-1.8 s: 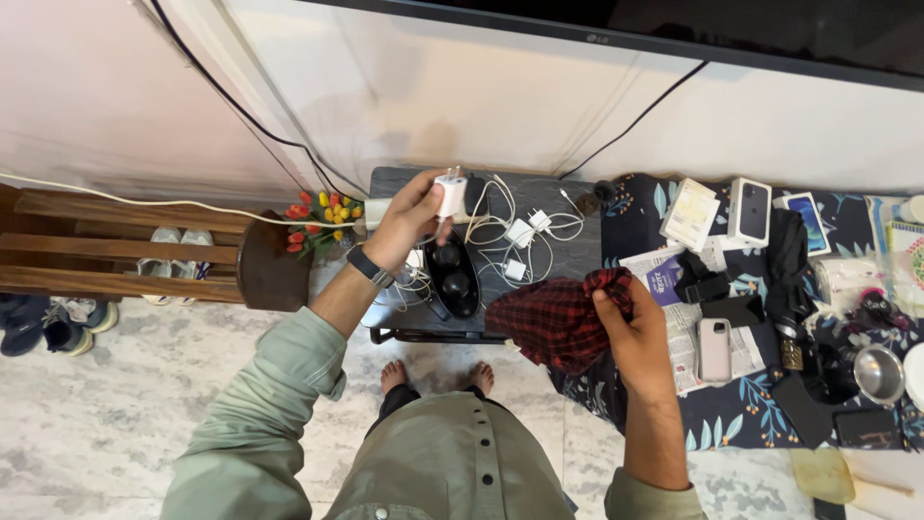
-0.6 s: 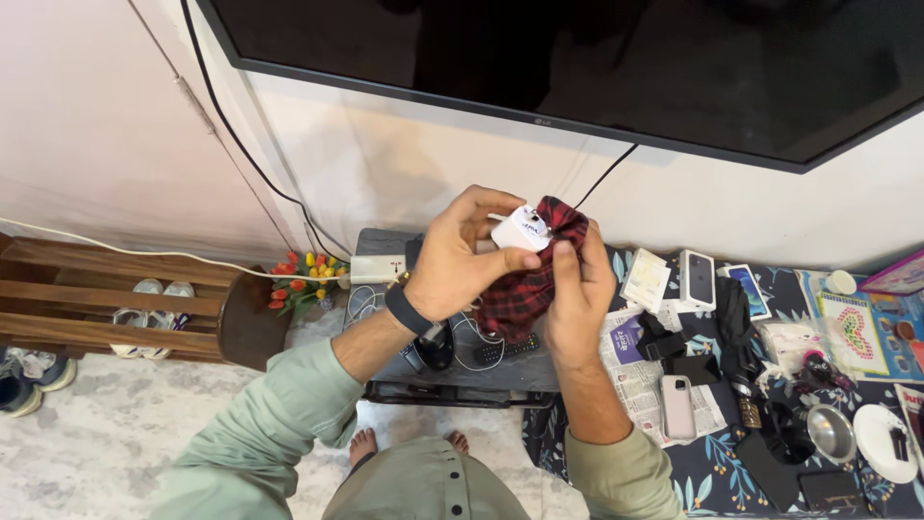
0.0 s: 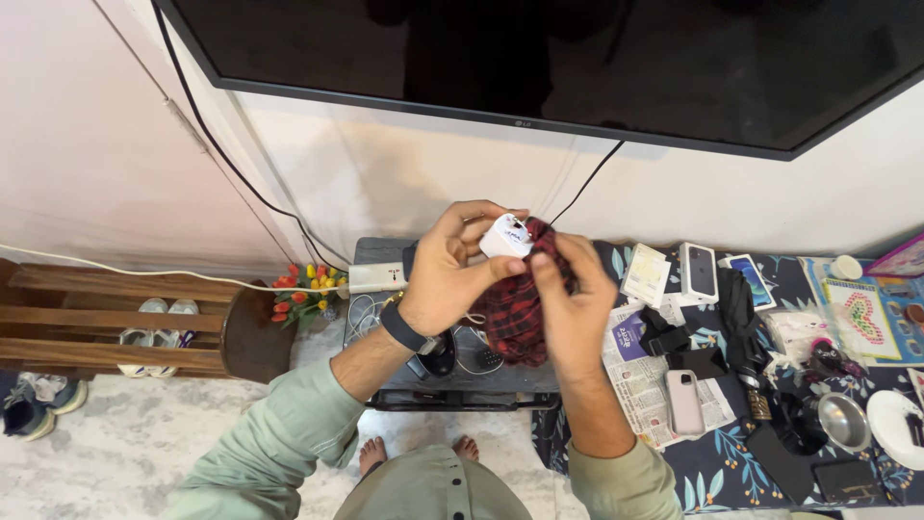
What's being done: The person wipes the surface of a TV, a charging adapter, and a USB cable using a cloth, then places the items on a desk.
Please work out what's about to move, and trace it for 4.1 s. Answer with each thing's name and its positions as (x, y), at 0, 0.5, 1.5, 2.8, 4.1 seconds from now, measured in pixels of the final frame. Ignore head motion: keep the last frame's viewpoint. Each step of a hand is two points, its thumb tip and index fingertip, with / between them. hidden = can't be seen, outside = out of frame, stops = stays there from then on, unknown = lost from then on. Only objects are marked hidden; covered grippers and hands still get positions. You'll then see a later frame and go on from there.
white charging adapter with USB cable: (505, 238) (515, 244) (494, 246) (505, 262) (490, 252)
red and black plaid cloth: (517, 306) (510, 320) (496, 318) (510, 324) (505, 319)
left hand: (518, 265)/(503, 212) (524, 271)/(513, 210) (495, 266)/(483, 225) (513, 291)/(499, 238) (506, 270)/(500, 218)
right hand: (545, 253)/(546, 239) (538, 270)/(554, 252) (512, 277)/(527, 260) (530, 286)/(541, 278) (528, 278)/(542, 267)

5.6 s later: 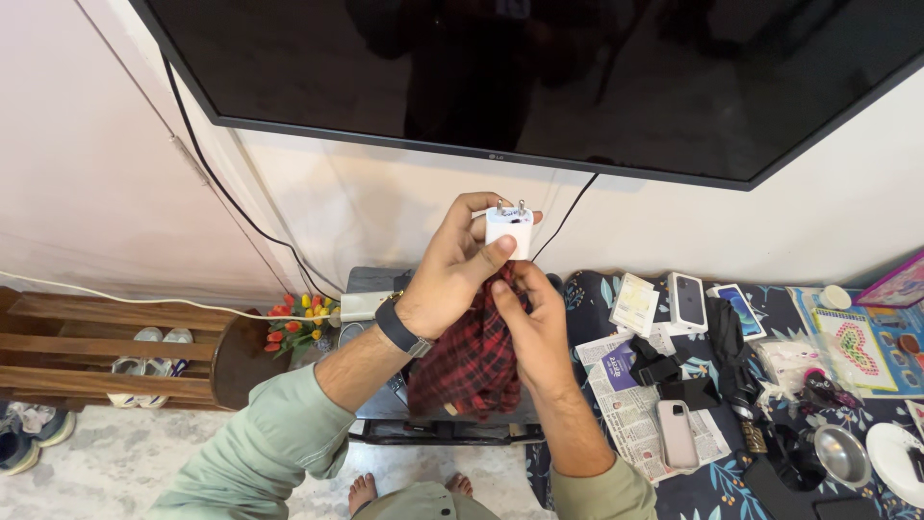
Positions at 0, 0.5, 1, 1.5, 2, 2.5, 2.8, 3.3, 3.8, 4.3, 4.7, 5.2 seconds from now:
white charging adapter with USB cable: (508, 233) (368, 119) outside outside outside (171, 228) (497, 277) (556, 323) (550, 316) (407, 216) (417, 382) (492, 299)
red and black plaid cloth: (469, 354) (498, 342) (526, 313) (561, 310) (552, 348) (597, 353) (577, 356) (514, 427) (506, 433) (489, 412) (521, 369) (498, 368)
left hand: (509, 236)/(507, 205) (358, 134)/(352, 89) outside outside outside/(1, 194) (92, 262)/(156, 192) (483, 279)/(487, 225) (557, 339)/(560, 292) (550, 331)/(548, 286) (411, 231)/(396, 180) (421, 398)/(435, 351) (493, 304)/(511, 321)
right hand: (498, 282)/(496, 264) (507, 286)/(507, 273) (558, 264)/(560, 243) (602, 254)/(605, 235) (595, 299)/(600, 280) (638, 314)/(644, 299) (642, 342)/(656, 311) (562, 367)/(571, 326) (530, 354)/(535, 320) (506, 359)/(503, 342) (544, 331)/(542, 306) (528, 308)/(524, 286)

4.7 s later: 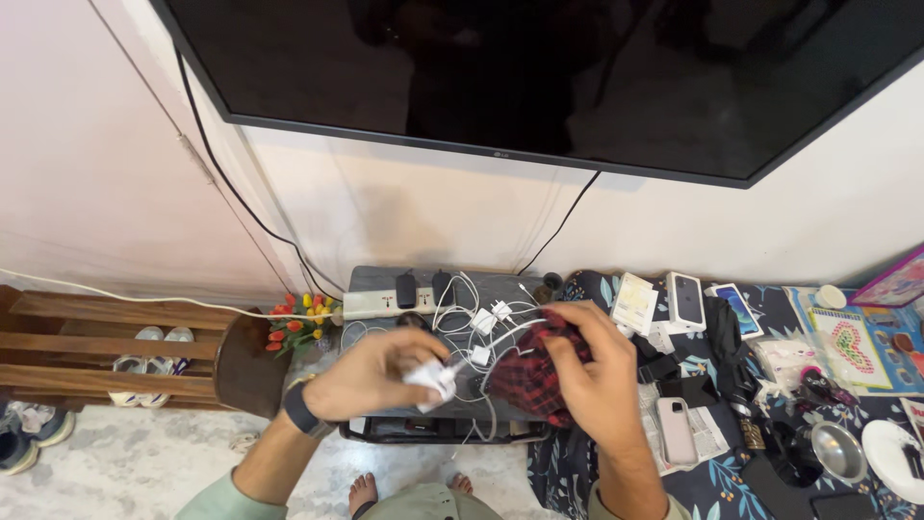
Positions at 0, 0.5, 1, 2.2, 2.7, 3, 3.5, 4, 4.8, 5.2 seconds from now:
white charging adapter with USB cable: (430, 383) (507, 302) (491, 236) (437, 282) (474, 304) (542, 267) (539, 273) (533, 268) (472, 309) (460, 303)
red and black plaid cloth: (534, 371) (511, 370) (488, 355) (527, 361) (539, 362) (475, 403) (491, 394) (485, 402) (477, 380) (505, 359)
left hand: (435, 398)/(449, 353) (507, 307)/(525, 324) (486, 254)/(514, 251) (457, 221)/(451, 224) (500, 234)/(500, 242) (556, 282)/(554, 275) (553, 284)/(548, 275) (545, 283)/(549, 266) (487, 319)/(489, 286) (481, 306)/(471, 288)
right hand: (556, 334)/(555, 310) (541, 312)/(537, 290) (490, 309)/(489, 289) (566, 307)/(569, 290) (574, 320)/(588, 291) (491, 330)/(522, 282) (517, 332)/(542, 298) (499, 319)/(504, 295) (502, 298)/(496, 290) (539, 316)/(541, 300)

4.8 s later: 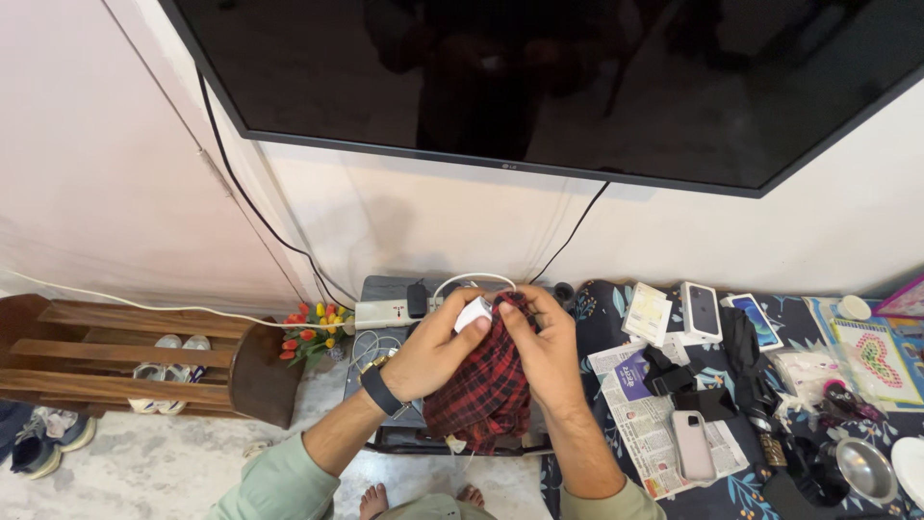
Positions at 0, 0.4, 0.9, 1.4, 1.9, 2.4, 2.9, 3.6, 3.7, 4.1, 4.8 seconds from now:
white charging adapter with USB cable: (474, 315) (461, 309) (481, 319) (462, 294) (494, 321) (491, 317) (491, 298) (495, 296) (490, 297) (492, 295) (481, 290)
red and black plaid cloth: (481, 386) (506, 365) (483, 383) (521, 378) (489, 393) (500, 375) (500, 364) stops
left hand: (489, 324)/(491, 292) (481, 312)/(472, 294) (496, 329)/(487, 296) (478, 306)/(457, 268) (510, 344)/(494, 291) (511, 331)/(503, 301) (497, 306)/(502, 265) (499, 316)/(506, 269) (497, 312)/(502, 268) (497, 312)/(498, 275) (488, 306)/(487, 270)
right hand: (504, 304)/(499, 296) (540, 321)/(541, 305) (513, 316)/(514, 304) (549, 314)/(550, 305) (520, 325)/(524, 314) (524, 322)/(537, 313) (506, 319)/(517, 309) (516, 314)/(527, 307) (512, 312)/(524, 305) (530, 314)/(544, 309) (533, 309)/(545, 304)

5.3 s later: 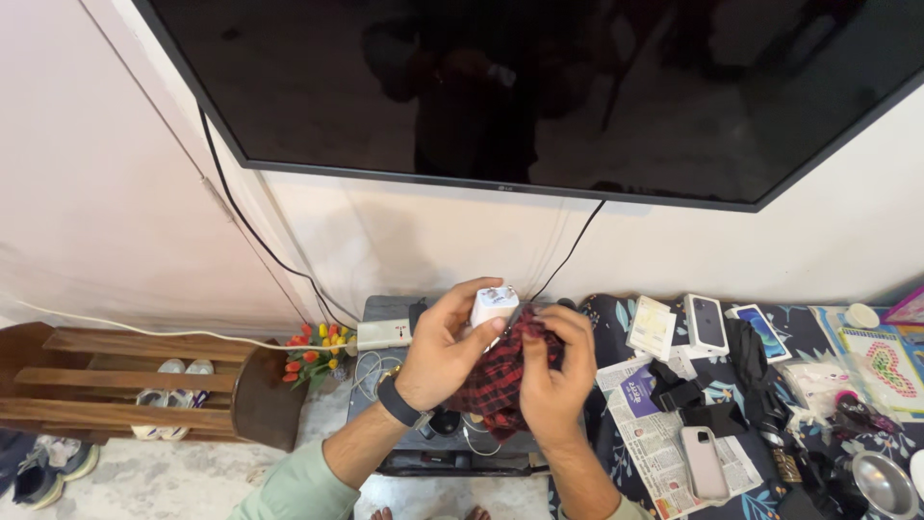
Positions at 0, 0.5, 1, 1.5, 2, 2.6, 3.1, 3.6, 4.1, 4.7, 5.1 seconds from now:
left hand: (501, 323)/(500, 282) (490, 317)/(501, 277) (499, 331)/(497, 284) (504, 334)/(504, 287) (503, 332)/(502, 284) (506, 339)/(491, 292) (509, 343)/(506, 288) (505, 336)/(500, 287) (507, 344)/(501, 291) (509, 335)/(501, 284) (507, 333)/(502, 286)
right hand: (529, 326)/(543, 322) (523, 312)/(534, 307) (526, 317)/(537, 312) (523, 316)/(532, 310) (538, 317)/(551, 312) (531, 325)/(542, 320) (524, 319)/(533, 313) (529, 322)/(540, 314) (536, 325)/(546, 320) (542, 324)/(554, 316) (521, 313)/(526, 305)

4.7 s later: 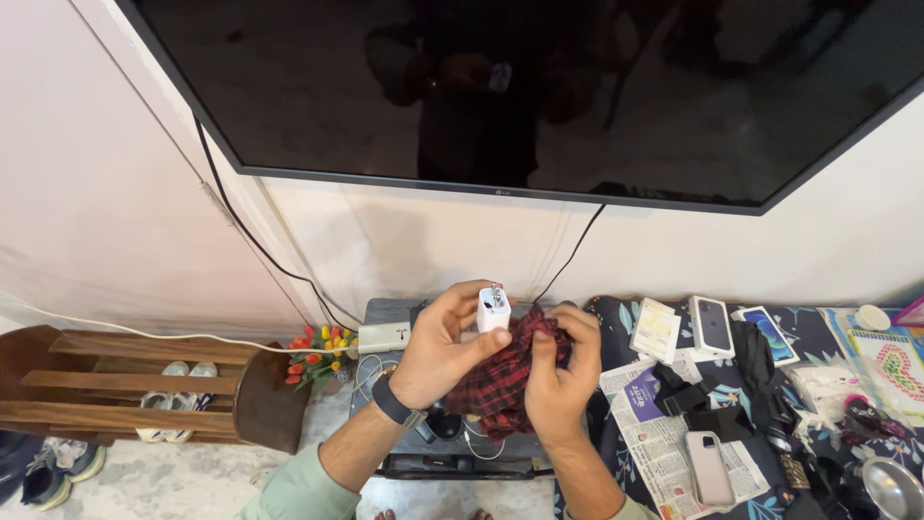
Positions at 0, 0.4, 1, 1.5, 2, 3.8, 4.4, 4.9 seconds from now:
white charging adapter with USB cable: (492, 311) (493, 313) (491, 322) (488, 309) (510, 340) (191, 212) (24, 254) (485, 330)
red and black plaid cloth: (500, 380) (490, 382) (490, 402) (505, 374) (510, 403) (521, 417) (573, 400) (498, 397)
left hand: (506, 339)/(499, 288) (504, 338)/(499, 290) (521, 348)/(502, 301) (501, 316)/(497, 288) (517, 354)/(526, 305) (113, 242)/(182, 187) (72, 235)/(62, 191) (521, 341)/(511, 297)
right hand: (539, 329)/(552, 321) (519, 317)/(524, 310) (521, 328)/(530, 319) (529, 335)/(539, 328) (544, 324)/(552, 314) (522, 355)/(522, 344) (583, 331)/(588, 320) (526, 330)/(524, 311)

